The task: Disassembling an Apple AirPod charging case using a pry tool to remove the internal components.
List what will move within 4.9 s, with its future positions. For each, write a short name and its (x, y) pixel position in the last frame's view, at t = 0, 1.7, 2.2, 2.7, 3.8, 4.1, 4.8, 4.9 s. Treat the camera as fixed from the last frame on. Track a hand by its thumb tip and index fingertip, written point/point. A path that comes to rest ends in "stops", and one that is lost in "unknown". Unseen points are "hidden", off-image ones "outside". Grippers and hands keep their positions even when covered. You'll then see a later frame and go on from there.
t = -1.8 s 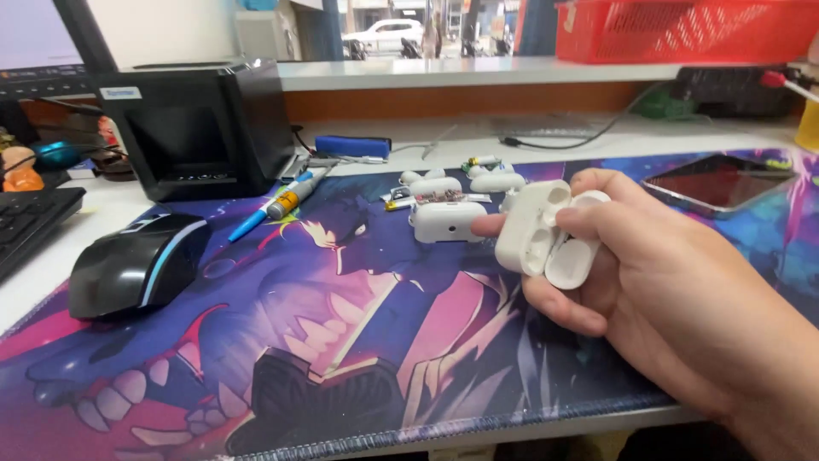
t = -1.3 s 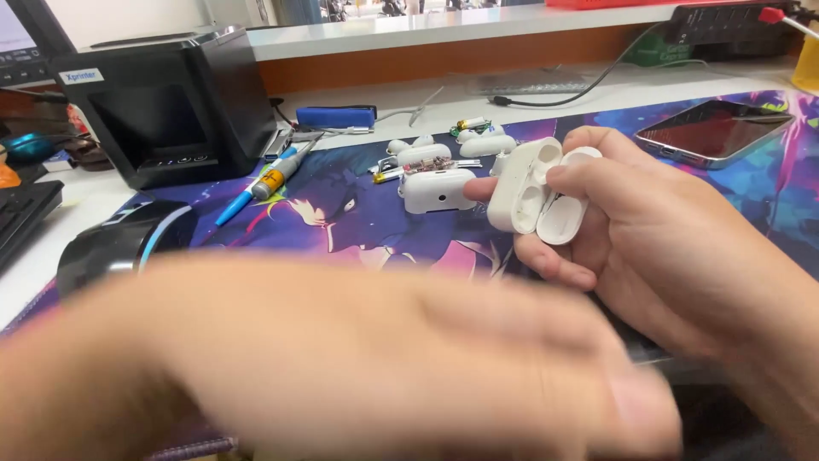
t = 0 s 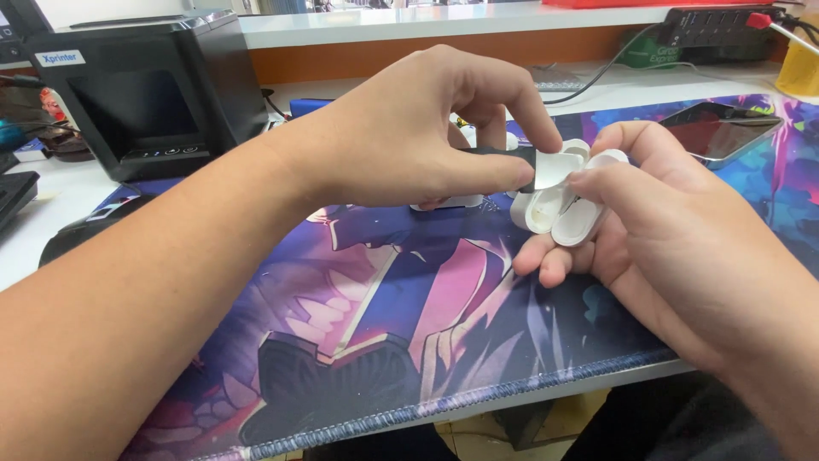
white AirPods charging case body: (544, 192) (534, 242) (534, 242) (534, 242) (515, 241) (510, 225) (564, 192) (585, 202)
black iFixit pry tool: (514, 166) (388, 257) (388, 257) (388, 257) (392, 178) (410, 184) (440, 182) (395, 185)
white inner lid liner: (585, 200) (579, 250) (579, 250) (579, 250) (560, 240) (557, 216) (565, 151) (567, 157)
white outer lid shell: (589, 200) (581, 254) (581, 254) (581, 254) (562, 243) (559, 218) (565, 151) (565, 157)

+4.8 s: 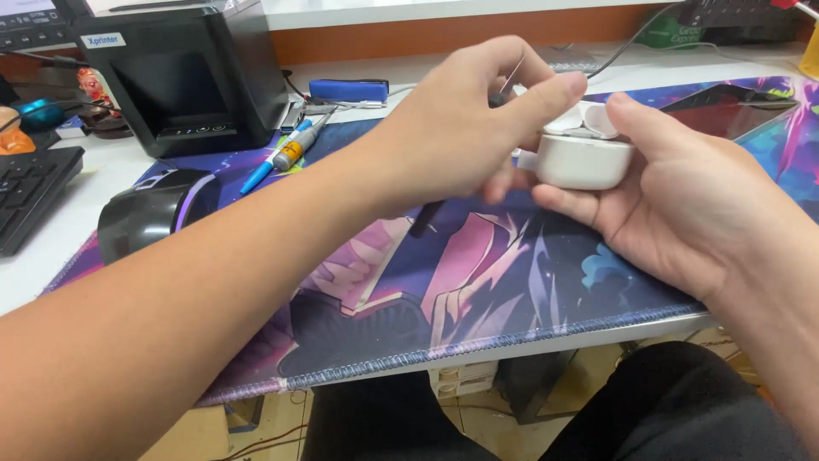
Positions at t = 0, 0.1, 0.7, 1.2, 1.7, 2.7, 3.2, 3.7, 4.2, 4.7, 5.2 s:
white AirPods charging case body: (582, 160) (602, 168) (623, 179) (617, 179) (613, 182) (603, 192) (604, 193) (605, 195) (604, 200) (611, 210) (614, 213)
black iFixit pry tool: (467, 147) (424, 151) (494, 150) (486, 104) (477, 50) (498, 98) (517, 112) (482, 98) (502, 92) (495, 79) (500, 79)
white inner lid liner: (585, 120) (586, 126) (591, 146) (576, 162) (572, 169) (567, 176) (567, 178) (566, 181) (563, 192) (562, 213) (566, 217)
white outer lid shell: (585, 120) (585, 126) (591, 146) (575, 162) (571, 168) (566, 176) (565, 178) (565, 181) (562, 192) (561, 214) (564, 218)
left hand: (582, 81)/(552, 109) (536, 14)/(507, 66) (517, 114)/(538, 150) outside/(495, 50) (545, 64)/(531, 70) (565, 103)/(569, 109) (579, 111)/(577, 121) (545, 91)/(548, 92) (581, 120)/(583, 113) (570, 116)/(552, 107) (561, 101)/(556, 94)
right hand: (610, 97)/(563, 111) (603, 101)/(587, 124) (571, 147)/(575, 148) (556, 173)/(542, 123) (560, 171)/(541, 150) (552, 180)/(564, 190) (559, 176)/(564, 187) (553, 182)/(562, 189) (547, 192)/(539, 191) (552, 224)/(545, 198) (548, 227)/(542, 212)

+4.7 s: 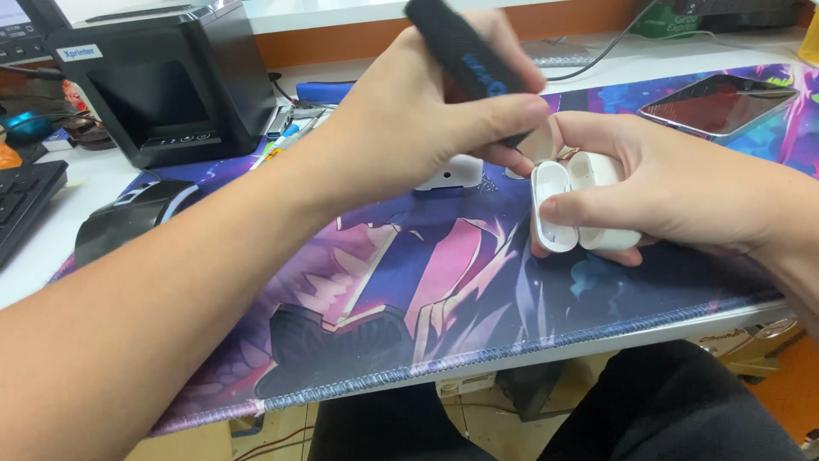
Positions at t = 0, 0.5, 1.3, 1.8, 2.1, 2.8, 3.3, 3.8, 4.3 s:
white AirPods charging case body: (604, 202) (607, 205) (591, 153) (594, 153) (601, 153) (597, 148) (605, 160) (584, 155) (589, 153)
black iFixit pry tool: (480, 70) (486, 71) (501, 57) (491, 77) (484, 70) (519, 101) (509, 66) outside (563, 59)
white inner lid liner: (554, 206) (558, 211) (562, 189) (570, 199) (574, 189) (568, 186) (584, 122) outside (559, 100)
white outer lid shell: (553, 207) (557, 212) (562, 192) (569, 202) (573, 192) (568, 189) (566, 182) (563, 194) (566, 195)
left hand: (552, 107)/(534, 98) (542, 91)/(539, 84) (545, 76)/(537, 81) (542, 101)/(531, 131) (528, 75)/(532, 102) (565, 148)/(542, 130) (551, 102)/(527, 100) outside (564, 98)/(556, 96)
right hand: (542, 218)/(535, 192) (537, 222)/(532, 207) (546, 156)/(523, 158) (540, 172)/(543, 192) (557, 154)/(534, 174) (553, 154)/(540, 165) (569, 109)/(517, 154) (545, 157)/(522, 160) (553, 160)/(527, 152)

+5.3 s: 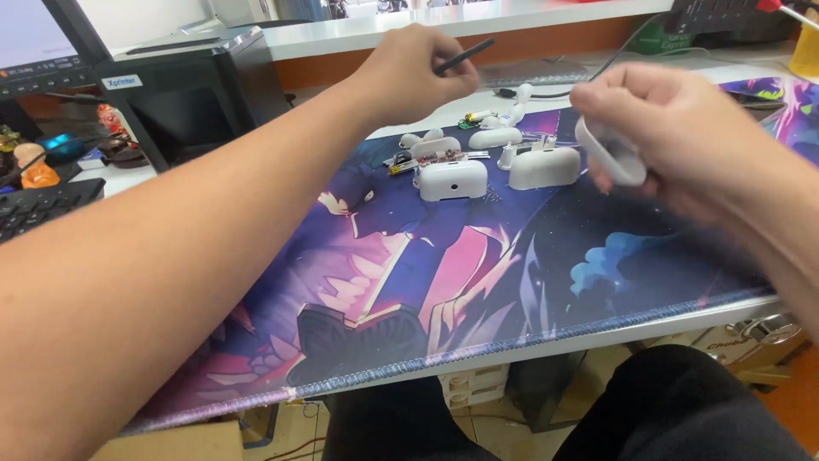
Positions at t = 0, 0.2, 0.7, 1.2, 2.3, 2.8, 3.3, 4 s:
white AirPods charging case body: (621, 138) (579, 72) (586, 105) (624, 54) (632, 80) (612, 155) (584, 168) (606, 167)
black iFixit pry tool: (454, 60) (495, 83) (504, 92) (418, 9) (457, 91) (436, 47) (460, 60) (499, 119)
white inner lid liner: (517, 102) (517, 102) (552, 120) (548, 115) stops
white outer lid shell: (608, 151) (580, 101) (596, 117) (612, 70) (595, 82) (576, 152) (553, 177) (560, 159)
left hand: (473, 79)/(465, 92) (505, 117)/(492, 118) (495, 130)/(498, 127) (440, 19)/(445, 46) (464, 114)/(464, 122) (452, 0)/(480, 49) (519, 52)/(518, 51) (538, 125)/(544, 131)
right hand: (568, 94)/(584, 124) (539, 91)/(528, 55) (556, 125)/(555, 119) (580, 37)/(584, 44) (644, 66)/(605, 42) (613, 121)/(576, 108) (567, 129)/(521, 137) (587, 128)/(590, 133)

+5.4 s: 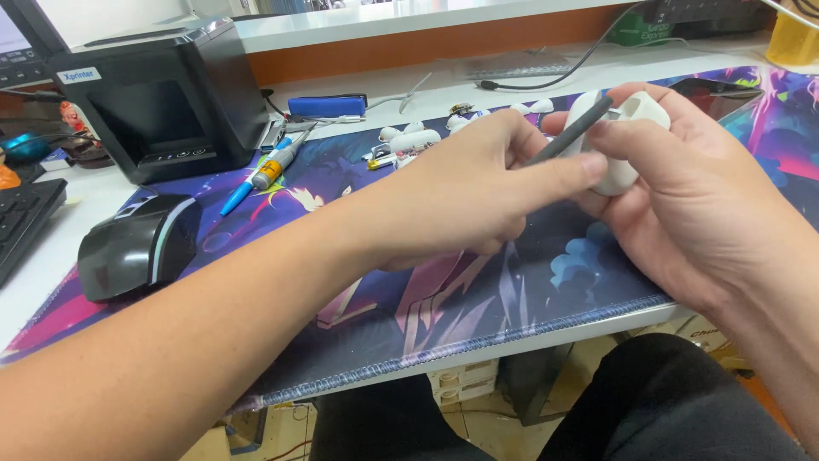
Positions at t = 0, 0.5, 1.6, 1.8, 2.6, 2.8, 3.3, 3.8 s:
white AirPods charging case body: (631, 138) (658, 156) (591, 26) (599, 37) (579, 150) (576, 153) (587, 152) (578, 158)
black iFixit pry tool: (557, 141) (497, 83) (341, 27) (367, 58) (468, 73) (477, 74) (465, 77) (470, 70)
white outer lid shell: (582, 125) (551, 101) (535, 120) stops
left hand: (608, 163)/(527, 176) (512, 113)/(473, 123) (378, 20)/(383, 57) outside/(388, 39) (517, 70)/(533, 66) (524, 85)/(543, 83) (507, 75)/(524, 63) (519, 70)/(538, 68)
right hand: (586, 127)/(603, 114) (641, 88)/(624, 112) (546, 37)/(558, 43) outside/(562, 17) (587, 95)/(550, 122) (574, 99)/(545, 126) (578, 103)/(564, 142) (558, 120)/(550, 149)

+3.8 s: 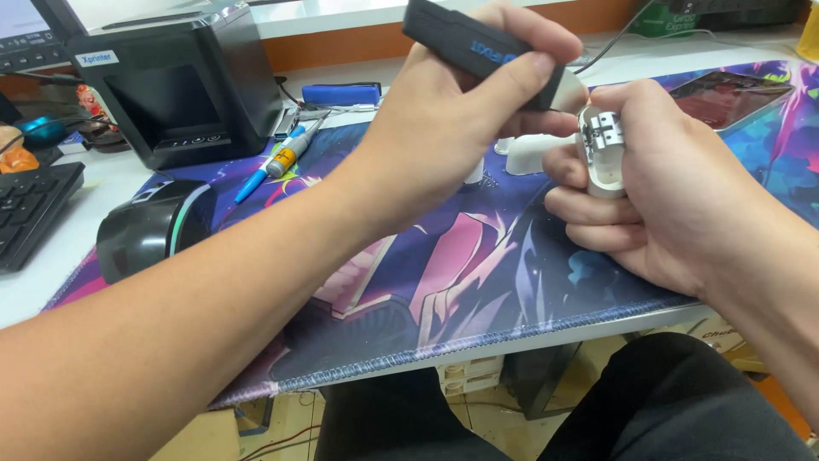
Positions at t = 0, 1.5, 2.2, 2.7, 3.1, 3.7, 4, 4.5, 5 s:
white AirPods charging case body: (604, 150) (607, 151) (602, 165) (606, 169) (613, 162) (604, 154) (594, 161) (602, 159) (608, 116)
black iFixit pry tool: (496, 55) (509, 64) (479, 55) (478, 63) (506, 70) (484, 58) (487, 67) (506, 73) (526, 51)
left hand: (549, 55)/(568, 53) (570, 70)/(589, 68) (544, 69)/(555, 66) (530, 73)/(548, 66) (582, 83)/(596, 86) (532, 66)/(558, 42) (539, 92)/(554, 82) (580, 120)/(588, 100) (574, 58)/(565, 76)
right hand: (584, 109)/(575, 139) (598, 107)/(580, 142) (577, 130)/(568, 154) (567, 123)/(566, 172) (588, 118)/(571, 168) (567, 103)/(587, 175) (563, 126)/(546, 155) (589, 139)/(563, 151) (632, 65)/(561, 84)

